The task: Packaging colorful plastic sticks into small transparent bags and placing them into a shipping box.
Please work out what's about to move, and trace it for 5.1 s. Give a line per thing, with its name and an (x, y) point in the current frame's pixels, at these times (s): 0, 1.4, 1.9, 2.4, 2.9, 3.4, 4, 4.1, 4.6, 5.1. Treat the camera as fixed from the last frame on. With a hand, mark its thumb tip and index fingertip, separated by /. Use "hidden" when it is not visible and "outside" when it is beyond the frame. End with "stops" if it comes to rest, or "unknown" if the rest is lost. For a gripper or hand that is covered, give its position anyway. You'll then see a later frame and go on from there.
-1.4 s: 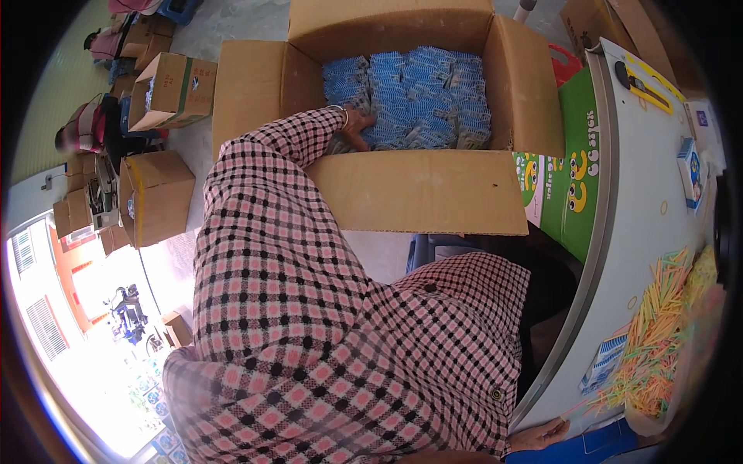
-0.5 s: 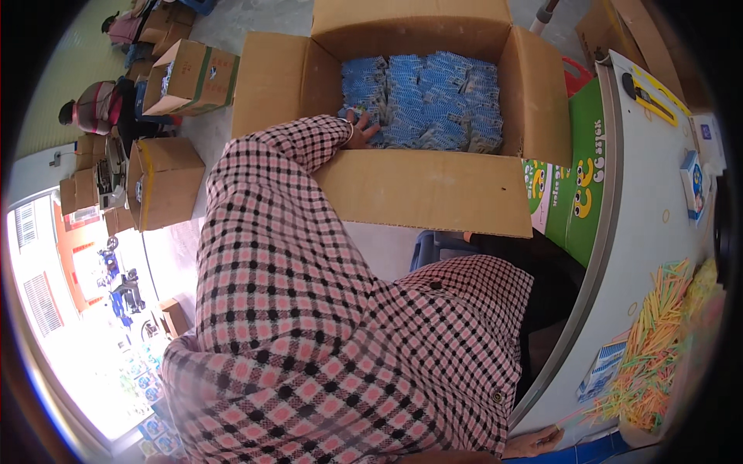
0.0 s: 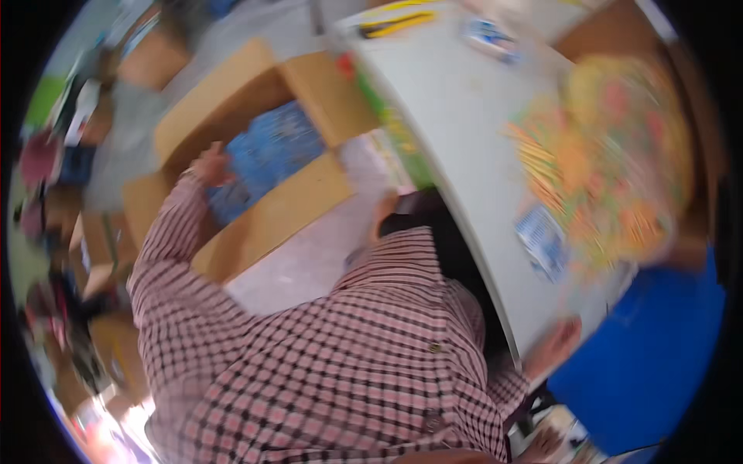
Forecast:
small blue-striped clear bag: hidden (583, 275) (563, 286) (566, 280) (560, 282) (553, 283) (554, 279) (556, 278) stops
left hand: (232, 181)/(232, 160) (562, 266)/(570, 255) (571, 284)/(590, 282) (573, 278)/(578, 270) (583, 263)/(588, 254) (585, 205)/(603, 215) (603, 210)/(613, 203) (612, 211)/(617, 200) (618, 216)/(610, 219) (611, 216)/(599, 208)
right hand: (564, 321)/(577, 316) (573, 279)/(571, 269) (563, 287)/(565, 281) (568, 285)/(566, 284) (566, 292)/(556, 290) (559, 288)/(551, 293) (559, 287)/(551, 291) (560, 287)/(551, 290) (565, 288)/(557, 282) (564, 288)/(556, 281)

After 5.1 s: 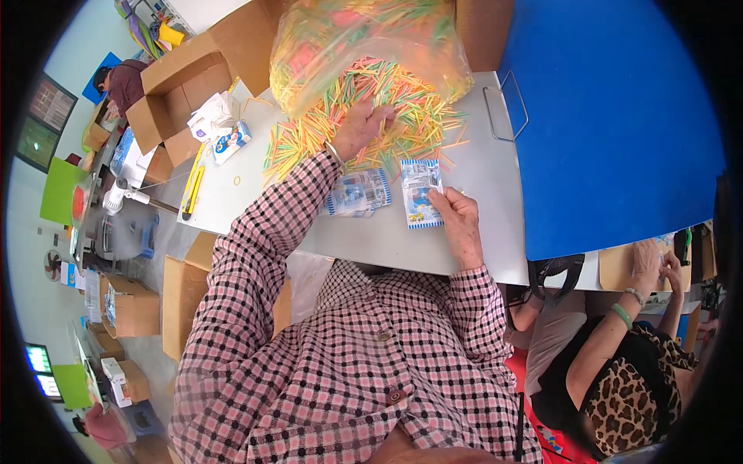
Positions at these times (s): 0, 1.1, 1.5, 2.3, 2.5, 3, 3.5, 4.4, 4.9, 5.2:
small blue-striped clear bag: (423, 194) (411, 212) (412, 213) (416, 196) (419, 192) (429, 192) (427, 197) (456, 179) stops
small blue-striped clear bag: hidden hidden hidden hidden hidden hidden hidden (365, 191) (391, 190) (396, 203)
bunch of colorful plastic sticks: (383, 118) (401, 147) (401, 157) (417, 198) (415, 203) (426, 202) (423, 208) (454, 187) stops
left hand: (392, 109)/(389, 117) (412, 136)/(427, 156) (413, 151)/(424, 160) (421, 178)/(432, 162) (426, 184)/(442, 162) (433, 184)/(443, 155) (436, 191)/(439, 177) (364, 182)/(363, 170) (386, 186)/(382, 163) (386, 196)/(387, 179)
right hand: (432, 195)/(425, 199) (420, 209)/(413, 215) (421, 209)/(414, 215) (428, 198)/(421, 199) (426, 198)/(418, 194) (430, 197)/(423, 196) (427, 203)/(420, 204) (439, 190)/(458, 169) (392, 202)/(393, 204) (403, 208)/(406, 208)

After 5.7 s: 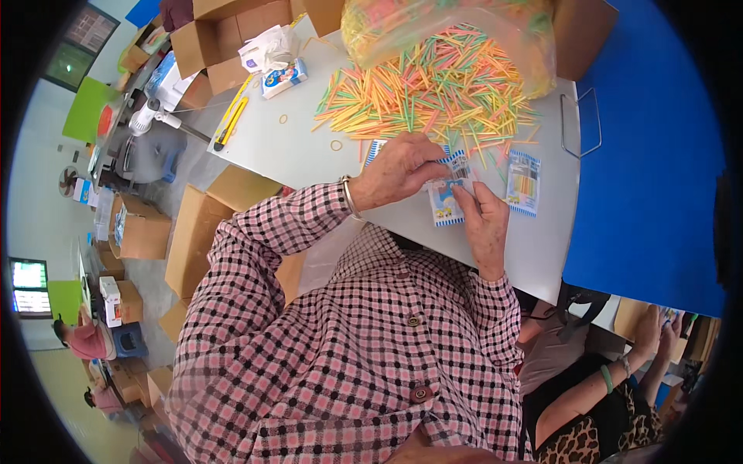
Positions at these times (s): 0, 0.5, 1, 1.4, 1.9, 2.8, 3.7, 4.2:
small blue-striped clear bag: (449, 189) (448, 187) (446, 188) (447, 186) (449, 185) (451, 183) (449, 185) (470, 175)
left hand: (438, 175)/(448, 165) (353, 134)/(345, 108) (348, 115)/(352, 101) (347, 110)/(350, 95) (344, 97)/(348, 88) (353, 148)/(363, 105) (372, 97)/(376, 88) (389, 80)/(383, 76)
right hand: (458, 189)/(461, 191) (456, 190)/(457, 198) (455, 189)/(455, 197) (455, 188)/(456, 199) (457, 187)/(457, 199) (459, 188)/(461, 199) (458, 187)/(466, 205) (475, 179)/(469, 190)

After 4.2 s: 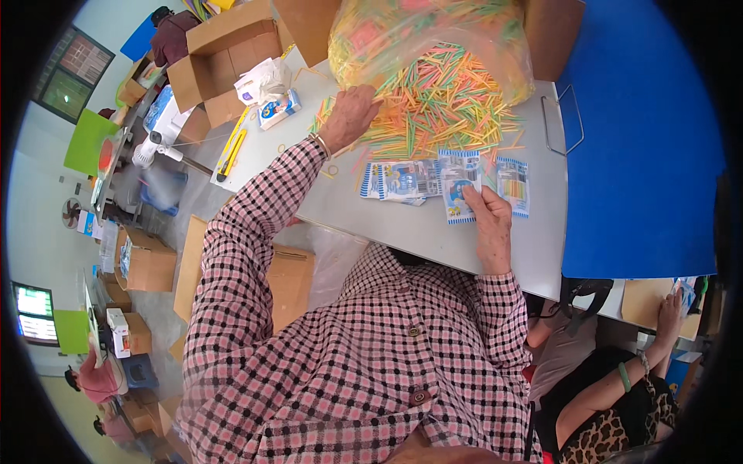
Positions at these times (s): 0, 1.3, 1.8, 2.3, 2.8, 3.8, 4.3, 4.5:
bunch of colorful plastic sticks: (369, 102) (433, 119) (441, 112) (453, 125) (461, 142) (469, 181) (471, 188) (469, 196)
left hand: (378, 105)/(371, 101) (435, 96)/(444, 105) (439, 82)/(453, 102) (456, 104)/(478, 136) (468, 143)/(485, 160) (468, 159)/(481, 138) (480, 175)/(494, 153) (484, 180)/(495, 156)
right hand: (465, 189)/(461, 200) (473, 185)/(464, 181) (472, 189)/(461, 191) (471, 196)/(458, 193) (472, 197)/(459, 193) (483, 178)/(469, 171) (474, 191)/(464, 182) (470, 195)/(464, 189)

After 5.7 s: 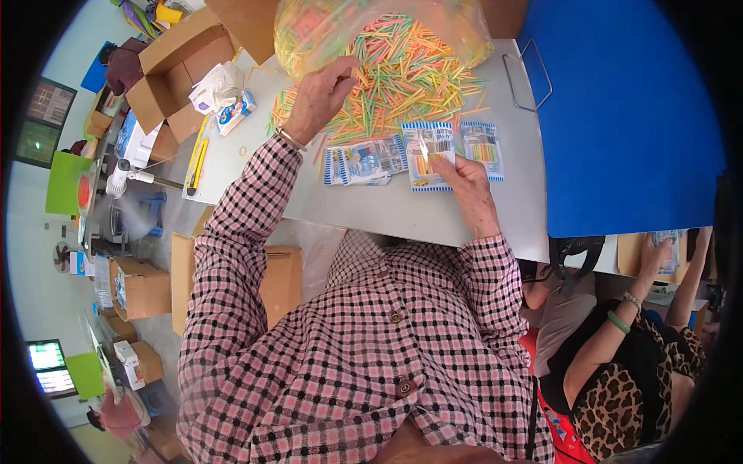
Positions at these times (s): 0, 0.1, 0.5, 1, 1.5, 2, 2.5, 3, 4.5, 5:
small blue-striped clear bag: (428, 155) (435, 154) (430, 161) (424, 167) (425, 165) (429, 165) (432, 167) (473, 160) stops
small blue-striped clear bag: hidden hidden hidden hidden hidden hidden hidden (379, 156) (397, 178) (397, 172)
bunch of colorful plastic sticks: (427, 164) (432, 162) (431, 167) (426, 174) (426, 172) (431, 172) (432, 173) (475, 166) stops
a few plastic sticks: (358, 75) (361, 74) (390, 74) (415, 116) (417, 116) (409, 120) hidden hidden hidden hidden
left hand: (353, 82)/(355, 66) (357, 80)/(357, 65) (387, 73)/(387, 60) (410, 112)/(410, 96) (409, 111)/(408, 98) (398, 117)/(396, 107) (421, 141)/(429, 127) (369, 160)/(368, 144) (390, 167)/(389, 160) (390, 170)/(388, 162)
right hand: (435, 162)/(424, 155) (437, 159)/(428, 151) (436, 160)/(428, 158) (433, 161)/(422, 160) (434, 161)/(422, 157) (438, 161)/(425, 154) (443, 162)/(432, 160) (473, 158)/(493, 139) (406, 172)/(416, 177) (410, 174)/(416, 179)

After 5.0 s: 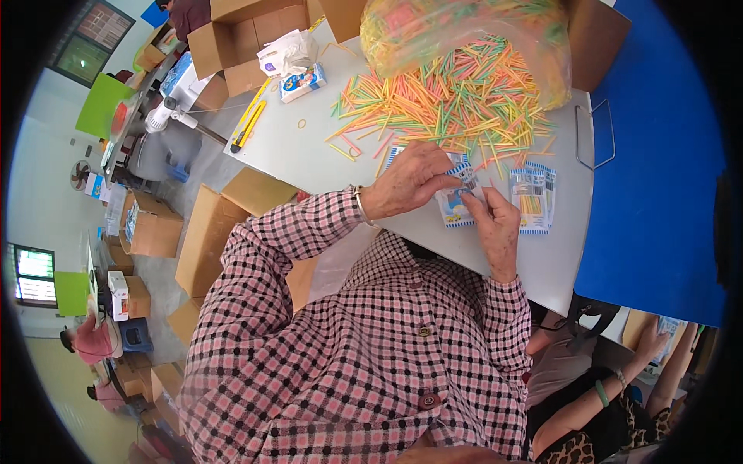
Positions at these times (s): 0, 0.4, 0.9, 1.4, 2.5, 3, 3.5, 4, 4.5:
small blue-striped clear bag: (457, 191) (467, 194) (462, 192) (463, 188) (505, 144) (507, 123) (499, 127) (483, 156) (483, 178)
bunch of colorful plastic sticks: hidden hidden hidden (412, 92) (462, 87) (476, 113) (462, 90) (470, 82) (482, 112)
left hand: (453, 188)/(452, 180) (411, 131)/(419, 106) (401, 112)/(410, 98) (411, 105)/(415, 98) (471, 91)/(481, 101) (488, 115)/(497, 113) (468, 72)/(487, 91) (479, 56)/(495, 74) (492, 85)/(511, 113)
right hand: (469, 197)/(472, 203) (474, 198)/(480, 212) (472, 194)/(476, 209) (473, 192)/(479, 209) (505, 155)/(499, 146) (502, 128)/(492, 113) (508, 137)/(502, 126) (489, 164)/(480, 164) (486, 183)/(479, 187)

